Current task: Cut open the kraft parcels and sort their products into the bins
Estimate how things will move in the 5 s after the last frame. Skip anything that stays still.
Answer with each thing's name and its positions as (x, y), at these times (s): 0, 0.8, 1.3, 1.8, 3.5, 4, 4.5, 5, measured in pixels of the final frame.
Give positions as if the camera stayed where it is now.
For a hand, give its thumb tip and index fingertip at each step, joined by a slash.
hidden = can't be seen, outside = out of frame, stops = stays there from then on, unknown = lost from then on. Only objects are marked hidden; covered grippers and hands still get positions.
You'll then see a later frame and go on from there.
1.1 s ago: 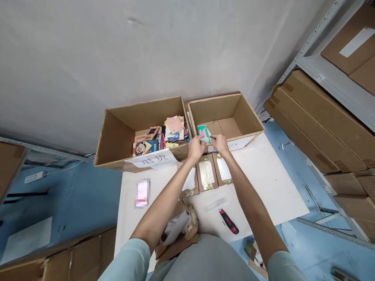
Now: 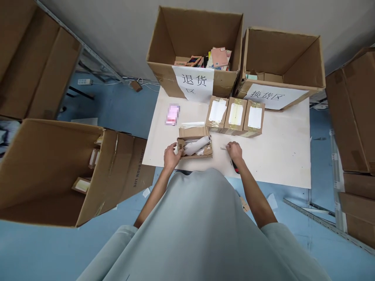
open kraft box with white packing: (195, 144) (194, 144) (199, 144) (227, 184) hidden hidden hidden hidden
taped kraft parcel with white labels: (217, 114) (217, 114) (217, 114) (217, 114) (216, 112) (215, 114) (214, 125) (204, 131)
left hand: (181, 149)/(177, 143) (182, 150)/(177, 147) (180, 150)/(180, 145) (210, 191)/(212, 183) unknown
right hand: (228, 146)/(226, 146) (208, 143)/(206, 137) (212, 156)/(216, 152) (231, 223)/(234, 211) (221, 129)/(220, 126) (220, 128)/(222, 124) (219, 123)/(219, 111) (210, 135)/(211, 124)

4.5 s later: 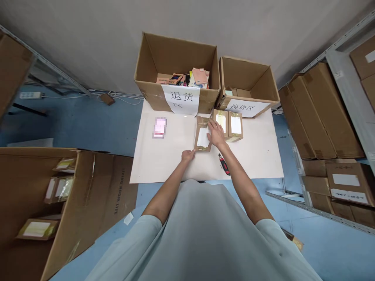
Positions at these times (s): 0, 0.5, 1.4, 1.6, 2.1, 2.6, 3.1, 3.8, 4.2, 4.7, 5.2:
taped kraft parcel with white labels: (203, 135) (195, 141) (185, 162) (185, 161) (187, 162) (188, 158) (187, 159) (189, 159) (189, 158) (187, 157) (186, 151)
left hand: (199, 146)/(196, 151) (187, 148)/(183, 148) (166, 172)/(167, 159) (169, 168)/(170, 158) (172, 162)/(173, 160) (174, 166)/(174, 165) (174, 166)/(173, 162) (177, 173)/(175, 166) (177, 172)/(176, 164) (171, 162)/(174, 163) (172, 161)/(173, 155)
right hand: (208, 133)/(206, 122) (203, 144)/(202, 135) (194, 176)/(197, 167) (193, 173)/(196, 166) (200, 160)/(201, 164) (199, 165)/(198, 167) (202, 163)/(202, 160) unknown

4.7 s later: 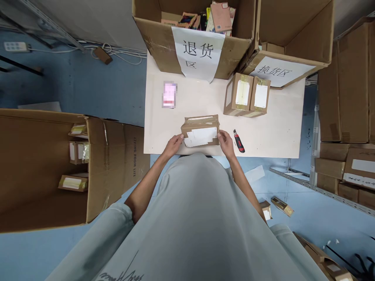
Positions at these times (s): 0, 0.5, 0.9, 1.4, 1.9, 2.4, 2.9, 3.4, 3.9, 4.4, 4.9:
taped kraft parcel with white labels: (200, 131) (199, 124) (207, 123) (205, 125) (190, 124) (184, 123) (197, 125) (206, 129) stops
kraft parcel with yellow-taped label: (239, 94) (239, 94) (239, 94) (239, 94) (239, 94) (239, 94) (239, 94) (239, 94) (239, 94) (248, 95) (251, 94)
kraft parcel with white label: (260, 97) (260, 97) (260, 97) (260, 97) (260, 97) (260, 97) (260, 97) (260, 97) (260, 97) (271, 96) (273, 95)
left hand: (184, 135)/(186, 136) (185, 133)/(185, 128) (198, 142)/(203, 134) (194, 144)/(201, 132) (177, 146)/(179, 134) (171, 140)/(170, 132) (182, 139)/(177, 129) (192, 132)/(184, 123) (225, 110)/(218, 103) (241, 110)/(240, 104) (209, 122)/(208, 115)
right hand: (218, 134)/(217, 130) (212, 135)/(216, 128) (221, 135)/(225, 129) (220, 137)/(226, 131) (198, 141)/(203, 131) (185, 140)/(188, 132) (209, 141)/(211, 136) (223, 132)/(220, 126) (256, 111)/(261, 109) (266, 109)/(268, 109) (234, 137)/(238, 135)

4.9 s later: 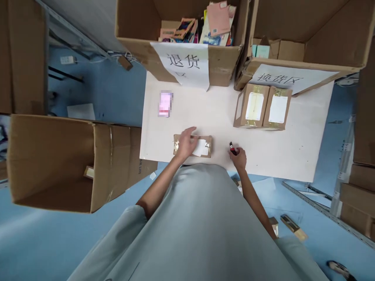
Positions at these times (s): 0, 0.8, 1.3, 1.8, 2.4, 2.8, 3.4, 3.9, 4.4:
red and black utility knife: (234, 150) (195, 145) (185, 146) (191, 146) (228, 152) (225, 153) (218, 158) (215, 155) (213, 161)
left hand: (197, 136)/(197, 128) (178, 148)/(181, 142) (180, 148)/(182, 141) (179, 148)/(182, 141) (181, 148)/(183, 141) (180, 147)/(182, 140) (210, 155)/(213, 147) stops
right hand: (230, 150)/(236, 149) (193, 146)/(197, 142) (182, 149)/(187, 145) (189, 148)/(190, 144) (222, 152)/(223, 152) (219, 151)/(219, 150) (217, 160)/(217, 156) (214, 158)/(215, 158) (215, 166)/(214, 164)

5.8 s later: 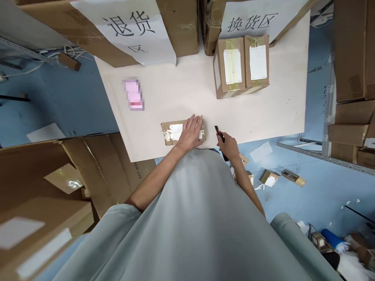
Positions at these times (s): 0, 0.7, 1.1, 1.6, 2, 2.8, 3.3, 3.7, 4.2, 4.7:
taped kraft parcel with white labels: (183, 131) (202, 127) (204, 126) (204, 125) (204, 126) (206, 128) (204, 128) (195, 124) (193, 124) (192, 126)
red and black utility knife: (221, 141) (220, 127) (215, 131) (198, 140) (196, 140) (196, 141) (195, 145) (223, 132) (214, 127) (214, 130)
left hand: (204, 139)/(203, 116) (200, 145)/(190, 115) (192, 120)/(191, 118) (191, 122)/(191, 119) (189, 122)/(192, 121) (188, 125)/(191, 124) (186, 125)/(188, 124) (195, 121)/(196, 116) (206, 126)/(209, 121) (205, 128)/(207, 122)
right hand: (218, 136)/(217, 137) (218, 128)/(217, 125) (212, 134)/(211, 128) (196, 141)/(198, 133) (199, 146)/(199, 141) (201, 148)/(199, 145) (202, 154)/(199, 147) (222, 134)/(220, 129) (215, 129)/(214, 123) unknown

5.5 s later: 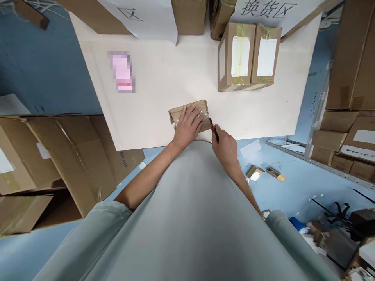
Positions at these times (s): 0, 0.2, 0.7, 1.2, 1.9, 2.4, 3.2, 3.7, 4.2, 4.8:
taped kraft parcel with white labels: (189, 118) (188, 118) (176, 124) (183, 119) (197, 116) (195, 117) (194, 117) (194, 116) (196, 117) (197, 118)
red and black utility knife: (214, 132) (213, 130) (209, 126) (211, 125) (195, 131) (183, 132) (183, 140) (193, 123) (193, 119) (231, 121)
left hand: (203, 122)/(205, 116) (200, 124)/(203, 116) (174, 135)/(176, 121) (165, 131)/(166, 118) (183, 127)/(184, 115) (185, 135)/(184, 118) (182, 132)/(183, 117) (181, 121)/(183, 113) (179, 121)/(181, 113) (178, 122)/(180, 113)
right hand: (215, 134)/(214, 126) (215, 131)/(213, 127) (205, 117)/(205, 119) (206, 116)/(207, 116) (193, 133)/(196, 125) (181, 134)/(186, 128) (181, 142)/(184, 139) (191, 128)/(190, 121) (195, 125)/(195, 122) (233, 125)/(224, 120)

